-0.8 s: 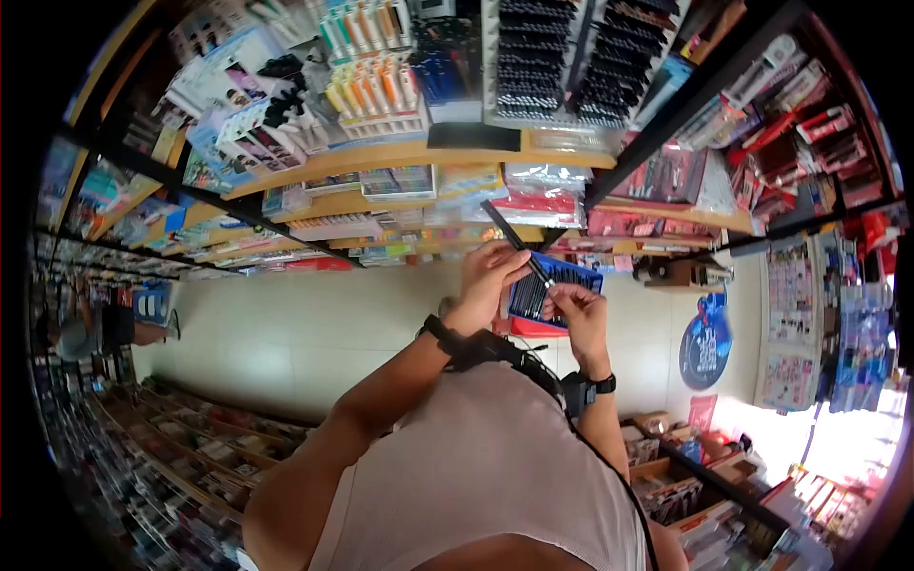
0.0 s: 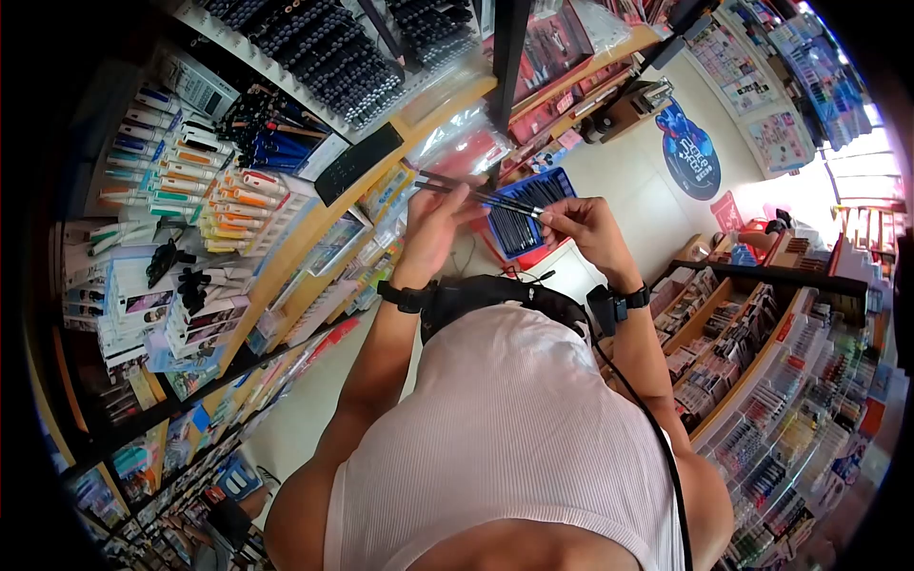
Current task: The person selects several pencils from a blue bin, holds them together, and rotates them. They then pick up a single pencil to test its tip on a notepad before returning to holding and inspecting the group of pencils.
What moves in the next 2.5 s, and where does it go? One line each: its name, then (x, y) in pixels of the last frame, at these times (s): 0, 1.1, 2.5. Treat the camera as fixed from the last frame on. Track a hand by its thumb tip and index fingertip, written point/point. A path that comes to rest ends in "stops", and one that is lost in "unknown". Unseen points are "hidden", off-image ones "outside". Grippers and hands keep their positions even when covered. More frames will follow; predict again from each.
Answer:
bunch of black pencils: (480, 194) (443, 161) (417, 149)
left hand: (459, 182)/(470, 172) (422, 154)/(442, 147) (395, 137)/(419, 127)
right hand: (546, 211)/(542, 220) (502, 190)/(497, 202) (479, 172)/(467, 189)

